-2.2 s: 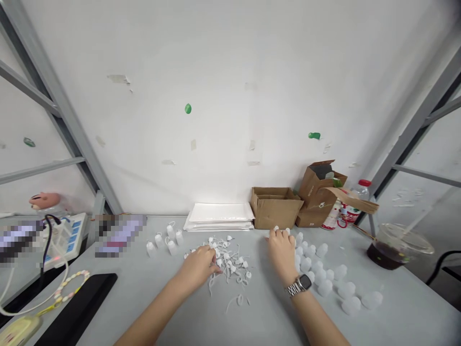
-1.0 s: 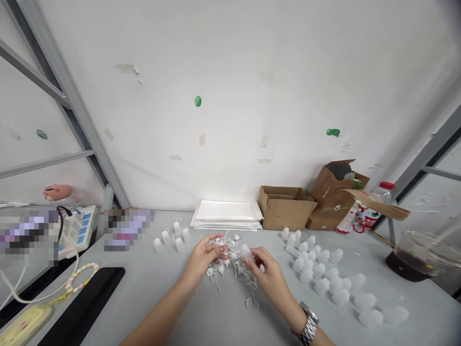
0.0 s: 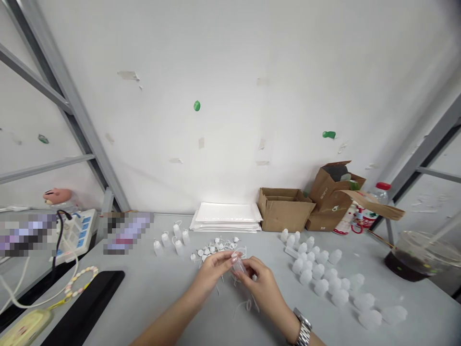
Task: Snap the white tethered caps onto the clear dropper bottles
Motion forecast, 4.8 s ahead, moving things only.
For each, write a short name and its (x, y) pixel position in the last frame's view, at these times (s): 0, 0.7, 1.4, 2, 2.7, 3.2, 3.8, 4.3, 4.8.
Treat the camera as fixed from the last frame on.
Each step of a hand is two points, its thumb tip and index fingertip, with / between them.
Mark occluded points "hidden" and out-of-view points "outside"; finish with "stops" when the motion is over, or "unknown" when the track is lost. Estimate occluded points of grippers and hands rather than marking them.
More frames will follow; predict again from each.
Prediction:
left hand: (237, 257)/(240, 252) (233, 257)/(238, 251) (233, 255)/(241, 250) (224, 244)/(234, 254) (233, 259)/(241, 254) (236, 259)/(241, 255) (233, 265)/(241, 252) (233, 264)/(244, 256) (234, 260)/(245, 258)
right hand: (236, 270)/(236, 272) (237, 269)/(238, 267) (240, 270)/(237, 266) (239, 274)/(234, 268) (239, 270)/(238, 266) (242, 272)/(238, 268) (245, 274)/(240, 282) (242, 276)/(239, 280) (235, 271)/(236, 279)

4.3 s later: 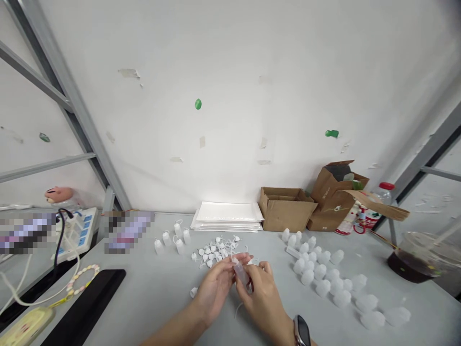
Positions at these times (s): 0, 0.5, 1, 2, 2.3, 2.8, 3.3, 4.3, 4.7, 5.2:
right hand: (243, 276)/(239, 279) (236, 271)/(237, 279) (238, 270)/(238, 277) (238, 272)/(238, 273) (238, 274)/(239, 275) (234, 270)/(229, 274) (238, 273)/(240, 272) (244, 273)/(239, 275) stops

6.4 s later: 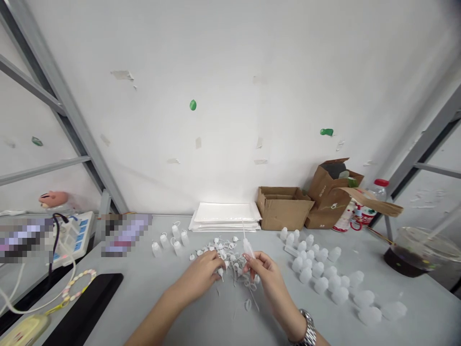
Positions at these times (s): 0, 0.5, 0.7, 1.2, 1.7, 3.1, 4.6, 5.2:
clear dropper bottle: (249, 252) (248, 253) (246, 259) (237, 269) (238, 271) (238, 266) (244, 259) (240, 266)
white nozzle cap: (246, 241) (245, 243) (239, 249) (230, 256) (231, 260) (232, 259) (235, 254) (229, 259)
thin white cap tether: hidden (224, 259) (224, 241) (227, 251) (228, 255) (232, 251) (243, 248) (221, 253)
left hand: (219, 276)/(226, 271) (223, 260)/(226, 259) (222, 244)/(225, 239) (227, 249)/(231, 251) (231, 253)/(235, 255) (230, 252)/(231, 253) (233, 260)/(234, 272) (219, 244)/(220, 240)
right hand: (246, 254)/(248, 263) (245, 255)/(245, 261) (242, 262)/(242, 261) (236, 274)/(236, 272) (241, 274)/(235, 270) (238, 265)/(239, 275) (250, 255)/(249, 262) (239, 268)/(240, 275)

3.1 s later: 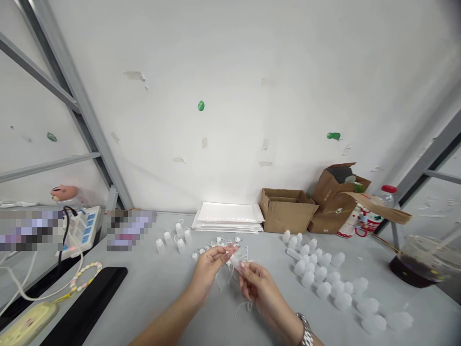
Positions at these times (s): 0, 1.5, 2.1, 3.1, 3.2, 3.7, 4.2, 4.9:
clear dropper bottle: (240, 266) (246, 260) (242, 266) (241, 268) (241, 270) (241, 268) (231, 268) (166, 260)
white nozzle cap: (234, 259) (238, 254) (231, 259) (230, 262) (230, 263) (230, 263) (224, 262) (166, 253)
thin white cap tether: (235, 251) (245, 248) (224, 252) (221, 263) (220, 263) (222, 265) (226, 258) hidden
left hand: (233, 252)/(233, 253) (235, 259)/(236, 271) (221, 243)/(223, 240) (222, 248)/(224, 246) (223, 247)/(225, 246) (227, 248)/(228, 249) (230, 266)/(228, 261) (167, 257)/(166, 253)
right hand: (240, 265)/(240, 275) (253, 255)/(251, 263) (241, 268)/(242, 275) (240, 273)/(240, 274) (240, 275)/(240, 276) (239, 271)/(239, 276) (240, 270)/(235, 289) (232, 276)/(231, 296)

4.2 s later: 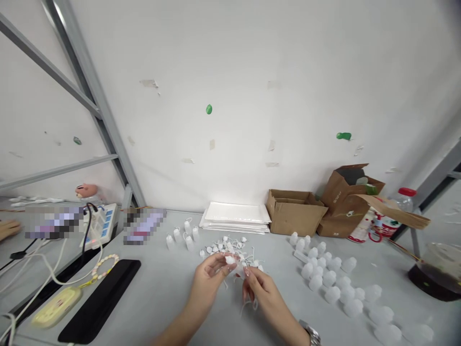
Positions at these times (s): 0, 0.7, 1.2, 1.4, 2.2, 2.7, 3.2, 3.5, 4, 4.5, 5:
clear dropper bottle: (237, 266) (175, 255) (177, 251) stops
white nozzle cap: (230, 259) (175, 249) stops
clear dropper bottle: (294, 238) (294, 238) (294, 238) (294, 238) (297, 241) (292, 235) (267, 251) (263, 247) (248, 259) (247, 262) (245, 263)
white nozzle cap: hidden hidden hidden hidden hidden (226, 246) (228, 253) (224, 240) (236, 250) (242, 254) (242, 255)
left hand: (236, 263)/(234, 259) (177, 252)/(176, 249) (178, 249)/(176, 246) (180, 250)/(176, 247) (224, 234)/(224, 231) (231, 246)/(229, 249) (235, 252)/(233, 260) (231, 242)/(232, 248) (231, 250)/(237, 248) (238, 253)/(245, 251) (239, 253)/(246, 252)
right hand: (246, 268)/(241, 287) (238, 273)/(237, 293) (238, 273)/(237, 293) (237, 273)/(236, 293) (298, 233)/(301, 236) (293, 231)/(290, 237) (269, 249)/(266, 249) (263, 250)/(263, 246) (247, 264)/(244, 255) (245, 265)/(242, 267) (241, 270)/(243, 268)

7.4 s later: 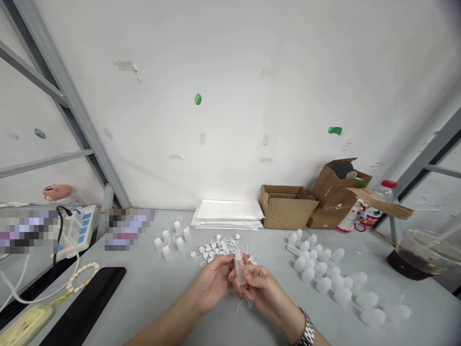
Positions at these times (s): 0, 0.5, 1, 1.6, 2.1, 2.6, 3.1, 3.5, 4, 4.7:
left hand: (234, 256)/(246, 257) (235, 253)/(244, 254) (240, 256)/(244, 252) (236, 259)/(246, 248) (232, 259)/(244, 249) (232, 255)/(244, 248) (235, 258)/(243, 248) (234, 259)/(243, 252) (234, 257)/(245, 252) (235, 256)/(243, 247)
right hand: (244, 271)/(231, 277) (245, 269)/(233, 277) (235, 272)/(236, 266) (234, 270)/(235, 270) (234, 272)/(233, 274) (237, 270)/(235, 271) (236, 269)/(241, 270) (240, 269)/(242, 274) (237, 269)/(243, 272) (237, 269)/(244, 270)

